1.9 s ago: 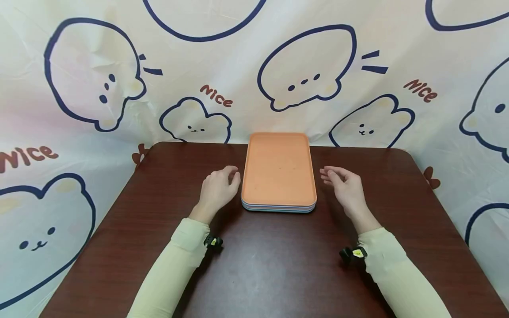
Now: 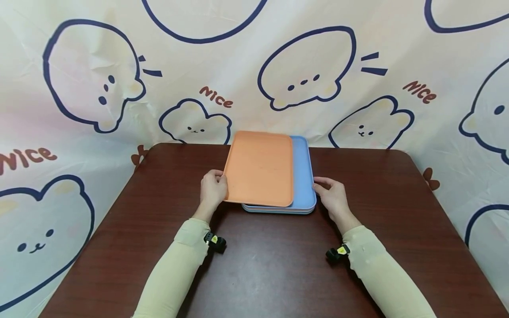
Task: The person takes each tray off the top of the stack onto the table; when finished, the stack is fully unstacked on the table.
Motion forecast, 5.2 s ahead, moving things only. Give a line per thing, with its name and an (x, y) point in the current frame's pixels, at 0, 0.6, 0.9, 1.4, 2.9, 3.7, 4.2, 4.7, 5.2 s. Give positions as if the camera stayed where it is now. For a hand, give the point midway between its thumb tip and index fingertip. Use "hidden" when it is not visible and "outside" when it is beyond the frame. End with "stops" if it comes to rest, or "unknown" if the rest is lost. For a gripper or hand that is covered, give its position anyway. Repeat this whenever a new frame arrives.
orange tray: (260, 168) (234, 165) (221, 165) (201, 167) (179, 173) stops
left hand: (219, 175) (192, 175) (179, 176) (158, 177) (134, 185) (134, 185) (153, 171) (195, 170) (233, 178)

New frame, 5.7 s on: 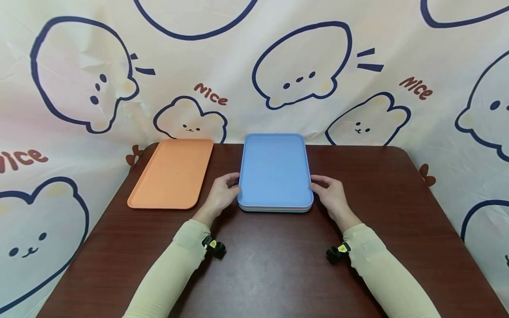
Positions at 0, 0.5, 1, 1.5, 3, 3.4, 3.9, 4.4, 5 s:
blue tray: (275, 170) (269, 170) (253, 170) (239, 169) (243, 171) (254, 167) (284, 167) (304, 170) (304, 173)
green tray: (275, 211) (268, 211) (251, 211) (237, 210) (232, 211) stops
left hand: (235, 181) (227, 181) (212, 181) (198, 181) stops
right hand: (305, 181) (298, 181) (281, 180) (267, 180) (272, 177) (285, 176) (316, 178) (335, 179) (333, 183)

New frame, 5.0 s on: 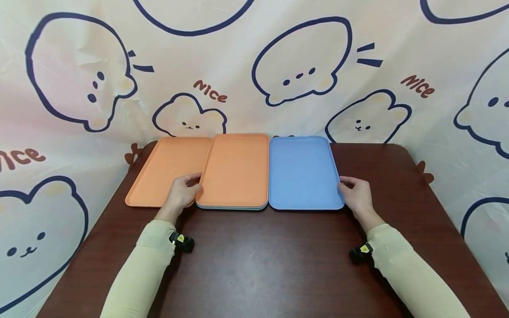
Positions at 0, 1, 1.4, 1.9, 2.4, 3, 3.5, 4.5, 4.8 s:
orange tray: (235, 170) (235, 170) (235, 170) (235, 170) (235, 170) (238, 168) (248, 168) (310, 165) (329, 168)
right hand: (334, 181) (306, 173) (283, 172) (267, 172) (262, 175) (263, 170) (276, 167) (342, 168) (362, 172)

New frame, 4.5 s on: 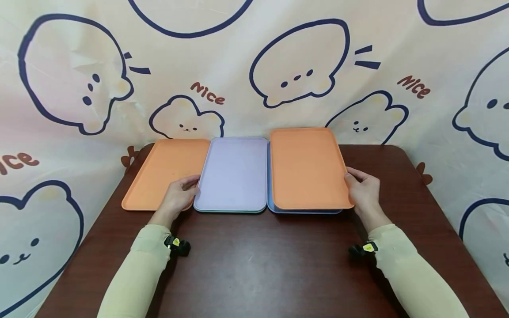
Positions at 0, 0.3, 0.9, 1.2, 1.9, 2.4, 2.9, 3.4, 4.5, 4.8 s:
orange tray: (309, 167) (327, 170) (356, 171) (366, 172) (372, 174) stops
right hand: (340, 170) (360, 173) (389, 175) (400, 176) (409, 176) (405, 181) (407, 176) (380, 169) (304, 170) (286, 177)

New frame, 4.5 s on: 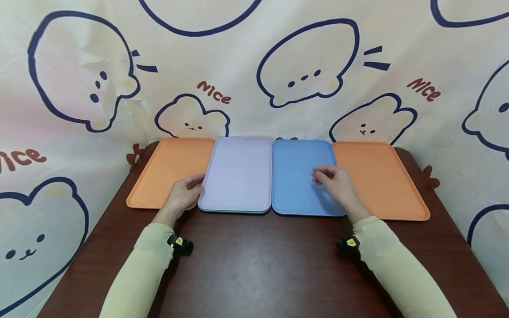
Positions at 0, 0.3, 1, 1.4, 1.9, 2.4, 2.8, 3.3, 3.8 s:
lavender tray: (238, 172) (238, 172) (238, 172) (238, 172) (241, 172) (257, 171) (267, 172) (275, 179) (281, 191)
right hand: (310, 171) (291, 178) (266, 192) (265, 193) (269, 190) (286, 179) (300, 174) (313, 170) (317, 170)

